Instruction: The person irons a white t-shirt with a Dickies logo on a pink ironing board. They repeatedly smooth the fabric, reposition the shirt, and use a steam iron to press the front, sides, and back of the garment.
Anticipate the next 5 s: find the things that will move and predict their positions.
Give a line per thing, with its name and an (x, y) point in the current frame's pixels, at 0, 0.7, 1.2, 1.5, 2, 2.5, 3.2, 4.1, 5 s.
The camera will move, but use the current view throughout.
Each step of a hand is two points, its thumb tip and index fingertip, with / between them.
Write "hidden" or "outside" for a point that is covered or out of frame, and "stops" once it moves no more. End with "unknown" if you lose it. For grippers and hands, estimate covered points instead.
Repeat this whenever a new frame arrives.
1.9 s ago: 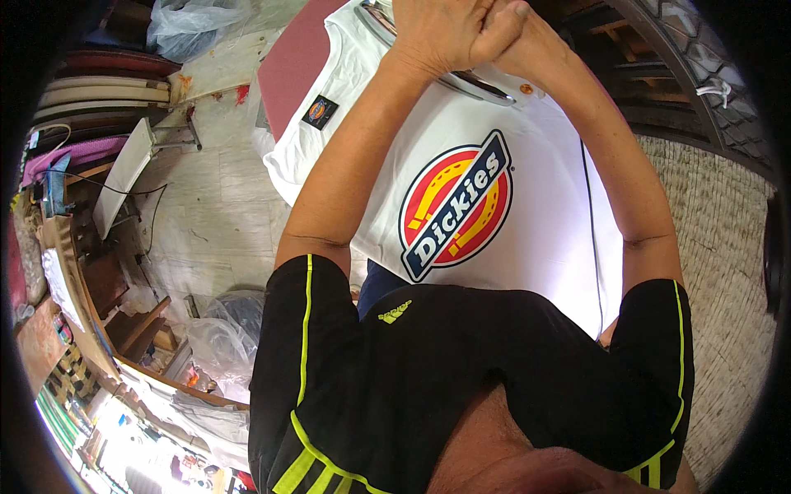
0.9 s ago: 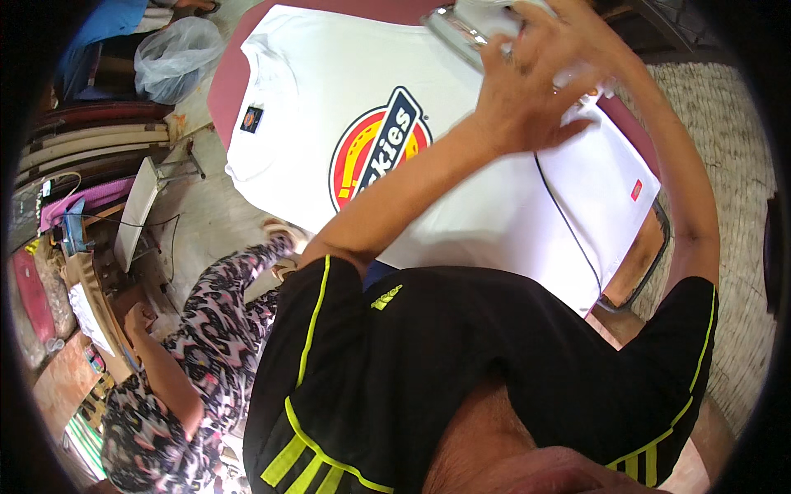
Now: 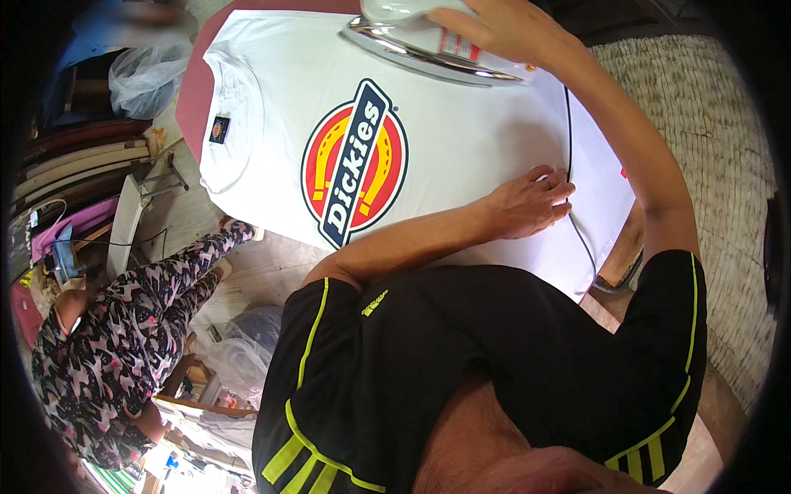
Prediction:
white and chrome steam iron: (435, 44) (515, 77) (463, 38) (339, 16) (268, 25) (261, 28) (269, 27) (276, 34) (433, 80)
left hand: (552, 222)/(564, 209) (554, 233)/(557, 226) (536, 236)/(552, 231) (456, 213)/(473, 202) (337, 192)/(309, 156) (333, 190)/(309, 158) (337, 191)/(314, 159) (458, 114)/(480, 84) (578, 204)/(580, 201)
right hand: (442, 19)/(459, 9) (534, 59)/(543, 56) (483, 18)/(491, 12) outside outside (248, 5)/outside (246, 3)/outside (237, 9)/outside (389, 19)/(411, 7)

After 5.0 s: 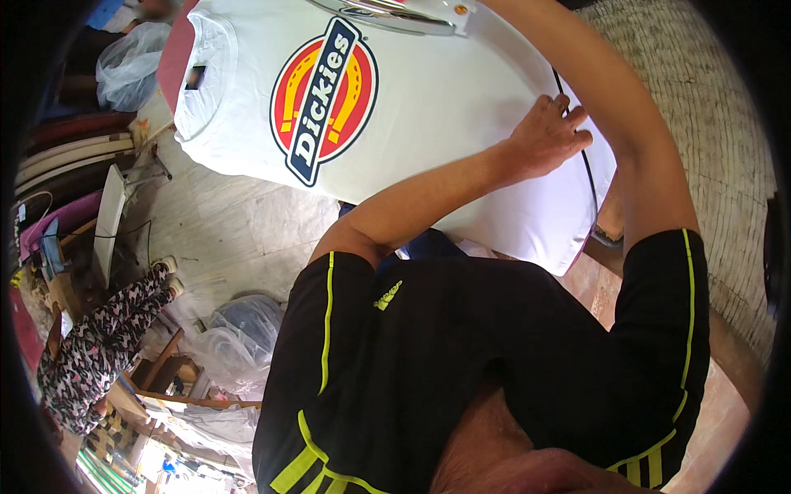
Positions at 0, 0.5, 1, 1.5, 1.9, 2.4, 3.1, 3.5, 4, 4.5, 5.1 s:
white and chrome steam iron: (402, 12) (462, 36) outside outside outside outside outside outside (439, 34) (483, 35) (459, 121)
left hand: (570, 141)/(571, 138) (508, 215)/(520, 204) (261, 27)/(241, 14) (220, 33)/(203, 19) (221, 31)/(205, 17) (205, 33)/(197, 18) (345, 56)/(349, 25) (480, 63)/(491, 60) (542, 215)/(542, 210) (479, 226)/(493, 211) (365, 124)/(379, 104)
right hand: outside outside outside outside outside outside outside outside outside outside/(510, 5) (476, 113)/(503, 108)

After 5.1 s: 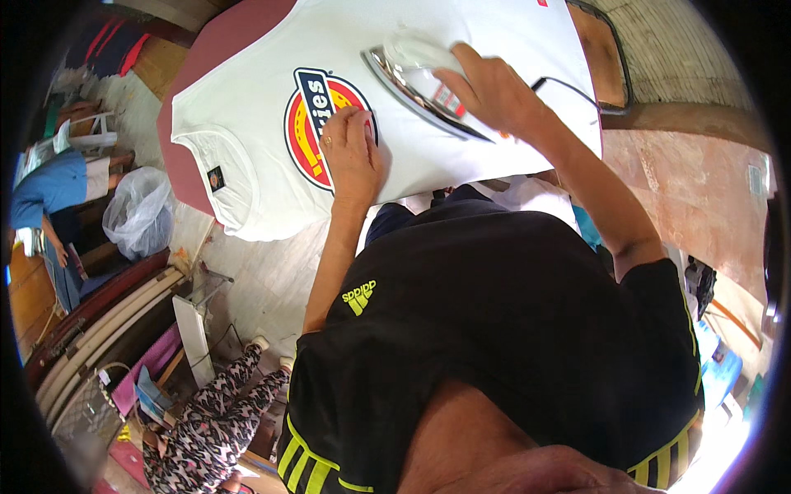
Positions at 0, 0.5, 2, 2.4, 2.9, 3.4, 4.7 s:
white and chrome steam iron: (430, 89) (480, 10) (618, 67) stops
white sleeveless Dickies shirt: (395, 123) (395, 123) (395, 123) (403, 103) (445, 116) (395, 137) hidden
left hand: (368, 133)/(368, 113) (419, 125)/(392, 82) (455, 146)/(444, 119) (452, 174)/(447, 160) (481, 218)/(468, 216) (460, 213)/(459, 187) unknown
right hand: (436, 75)/(452, 60) outside (589, 5)/outside outside outside unknown

